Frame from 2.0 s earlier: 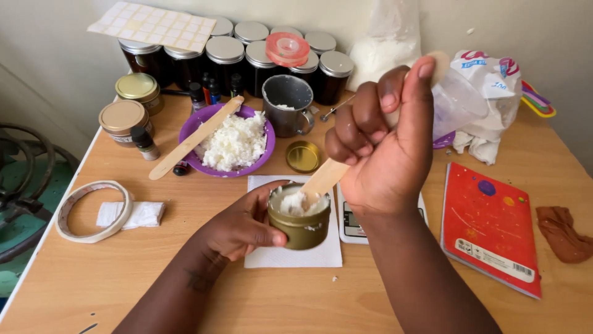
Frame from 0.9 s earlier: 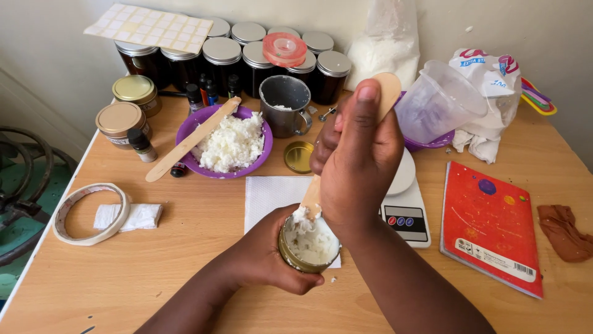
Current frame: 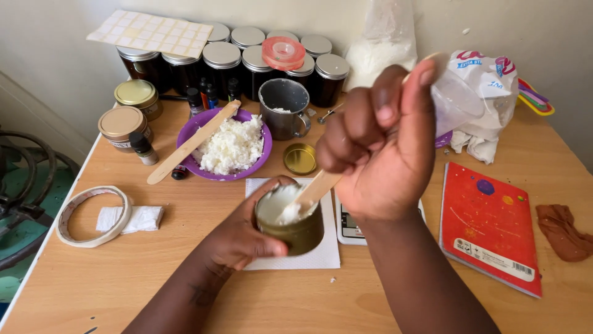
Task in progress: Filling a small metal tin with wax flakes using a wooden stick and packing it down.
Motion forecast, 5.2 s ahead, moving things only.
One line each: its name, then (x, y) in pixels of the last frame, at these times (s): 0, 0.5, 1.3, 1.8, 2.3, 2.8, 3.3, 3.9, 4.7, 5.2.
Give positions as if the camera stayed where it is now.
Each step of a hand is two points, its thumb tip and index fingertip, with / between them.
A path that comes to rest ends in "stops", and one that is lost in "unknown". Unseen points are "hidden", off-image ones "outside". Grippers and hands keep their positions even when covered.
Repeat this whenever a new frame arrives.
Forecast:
small gold metal tin: (289, 219) (297, 219) (295, 299) (278, 237) (233, 113) (229, 108) (217, 101) (214, 104) (230, 106) (169, 55)
flat wooden stick: (357, 144) (370, 139) (319, 186) (329, 164) (293, 122) (302, 118) (292, 129) (300, 120) (283, 135) (292, 132)
left hand: (282, 253)/(295, 189) (313, 259)/(311, 198) (256, 320)/(275, 302) (279, 280)/(289, 224) (232, 129)/(240, 86) (221, 125)/(241, 83) (222, 105)/(231, 78) (210, 112)/(228, 78) (227, 112)/(241, 82) (182, 77)/(145, 31)
right hand: (431, 72)/(386, 123) (417, 86)/(375, 126) (362, 110)/(329, 156) (353, 122)/(343, 160) (294, 120)/(278, 125) (306, 115)/(296, 114) (300, 124)/(292, 128) (312, 116)/(305, 118) (304, 127)/(293, 131) (320, 126)/(306, 130)

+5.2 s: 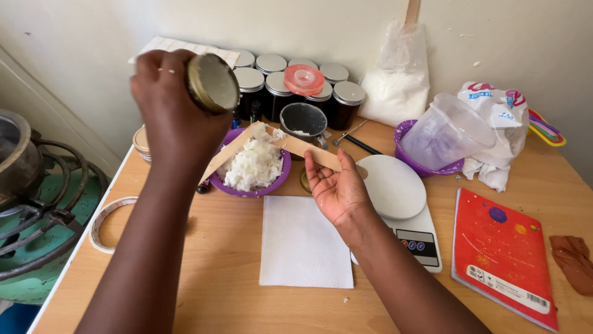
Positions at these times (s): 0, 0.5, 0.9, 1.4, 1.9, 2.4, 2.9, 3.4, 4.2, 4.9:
small gold metal tin: (213, 83) (317, 231) (312, 238) stops
flat wooden stick: (312, 153) (325, 145) (326, 149) (323, 151) (295, 150) (286, 153) (287, 155) stops
white wipe: (154, 234) (154, 234) (154, 234) (154, 234) (154, 234) (183, 229) (185, 230) (210, 229) (296, 192) (292, 192)
left hand: (221, 102)/(195, 63) (321, 253)/(297, 204) (239, 171)/(228, 160) (175, 154)/(203, 166) (97, 149)/(122, 169) (189, 244)/(174, 233) (181, 227)/(175, 231) (193, 201)/(194, 206) (285, 200)/(293, 166) (261, 179)/(273, 203)
right hand: (339, 149)/(325, 152) (355, 140)/(338, 144) (350, 142)/(339, 146) (345, 145)/(335, 149) (312, 156)/(317, 146) (319, 155)/(312, 154) (347, 156)/(337, 162) (289, 206)/(293, 209) (275, 203)/(282, 197) (323, 154)/(315, 158)

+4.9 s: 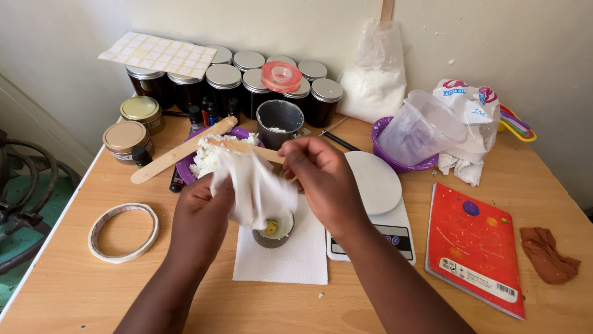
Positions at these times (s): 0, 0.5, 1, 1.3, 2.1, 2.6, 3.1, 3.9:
white wipe: (252, 186) (221, 195) (243, 210) (214, 215) (256, 259) (266, 261) (291, 213) (292, 187)
left hand: (231, 175)/(244, 199) (221, 176)/(235, 182) (199, 169)/(272, 191) (182, 179)/(267, 201) (286, 299)/(240, 258) outside/(295, 269) (207, 194)/(329, 196) (282, 301)/(324, 209)
right hand: (289, 148)/(283, 152) (240, 206)/(231, 177) (245, 189)/(250, 187) (211, 234)/(221, 196) (242, 196)/(271, 238) (266, 224)/(286, 236) (321, 199)/(302, 210) (297, 144)/(294, 171)

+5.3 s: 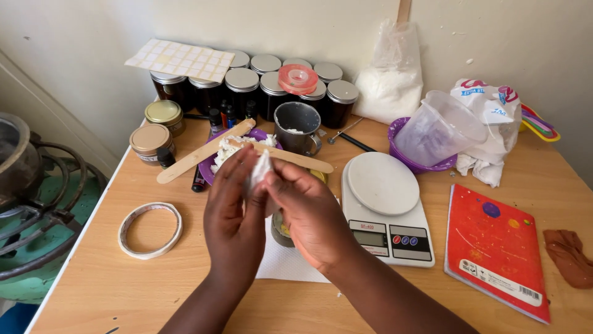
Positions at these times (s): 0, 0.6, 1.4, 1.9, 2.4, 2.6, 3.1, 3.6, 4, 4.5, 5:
flat wooden stick: (282, 155) (282, 155) (282, 155) (282, 155) (282, 155) (275, 153) (267, 150) (266, 147) (259, 146) (267, 138) (260, 131)
flat wooden stick: (207, 150) (207, 150) (207, 150) (207, 150) (207, 150) (205, 144) (207, 147) (205, 143) (210, 153) (219, 154) (218, 154)
white wipe: (260, 173) (287, 181) (318, 190) (477, 173) (472, 174) stops
left hand: (263, 183)/(255, 154) (101, 168)/(118, 162) (302, 206)/(287, 167) (176, 191)/(218, 223) (169, 153)/(153, 139) (186, 177)/(176, 147) (192, 176)/(189, 151) (185, 180)/(184, 146) (196, 177)/(188, 152) (202, 178)/(190, 155) (202, 177)/(191, 155)
right hand: (268, 178)/(251, 158) (265, 187)/(274, 199) (312, 187)/(313, 176) (484, 181)/(495, 177) (390, 171)/(410, 197) (311, 178)/(305, 154) (292, 168)/(285, 155) (278, 173)/(282, 154) (287, 177)/(273, 154) (287, 164)/(276, 135) (299, 157)/(282, 133)

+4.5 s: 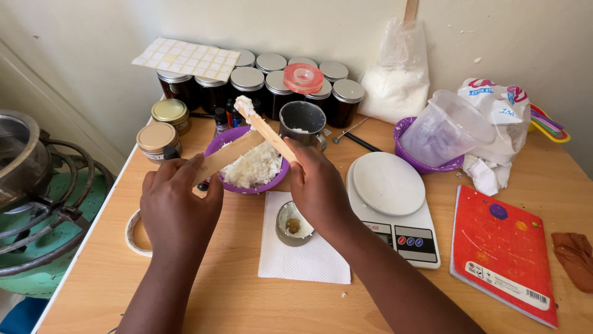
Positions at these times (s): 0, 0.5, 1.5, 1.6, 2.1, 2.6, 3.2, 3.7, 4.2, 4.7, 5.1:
flat wooden stick: (275, 139) (269, 133) (269, 136) (263, 138) (275, 151) (301, 164) (276, 147) (283, 155) (297, 145) (245, 173) (260, 156)
left hand: (211, 179)/(200, 156) (211, 178)/(200, 156) (216, 173)/(206, 154) (223, 174)/(214, 158) (215, 167)/(199, 152) (212, 170)/(195, 154) (227, 172)/(216, 156) (225, 173)/(211, 159) (220, 169)/(207, 162) (212, 183)/(223, 189) (204, 188)/(214, 182)
right hand: (295, 165)/(284, 136) (307, 159)/(290, 135) (281, 161)/(278, 161) (275, 163)/(274, 166) (288, 167)/(288, 173) (314, 177)/(311, 175) (293, 165)/(292, 150) (301, 175)/(301, 162) (319, 169)/(318, 156) (276, 191)/(267, 185) (281, 173)/(280, 174)

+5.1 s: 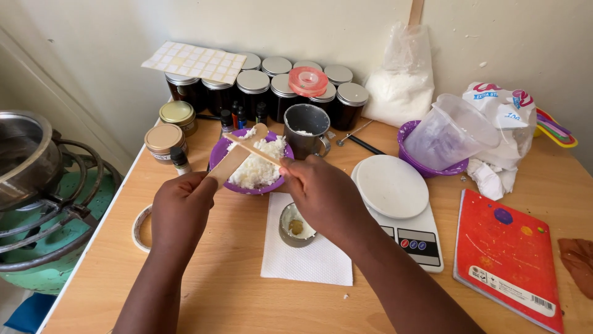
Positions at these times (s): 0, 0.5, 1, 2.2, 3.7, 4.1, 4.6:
flat wooden stick: (264, 156) (279, 140) (274, 145) (285, 140) (288, 148) (292, 155) (314, 130)
flat wooden stick: (233, 161) (231, 159) (228, 154) (228, 153) hidden (250, 157) (246, 152)
left hand: (209, 187)/(219, 182) (212, 189)/(215, 200) (211, 180)/(218, 187) (219, 170)/(210, 185) (247, 184)/(232, 217) (234, 174)/(225, 202) (230, 175)/(220, 203)
right hand: (285, 173)/(283, 174) (300, 159)/(293, 146) (297, 162)/(289, 150) (304, 161)/(300, 148) (300, 167)/(307, 151) (303, 170)/(311, 157) (328, 154)/(336, 146)

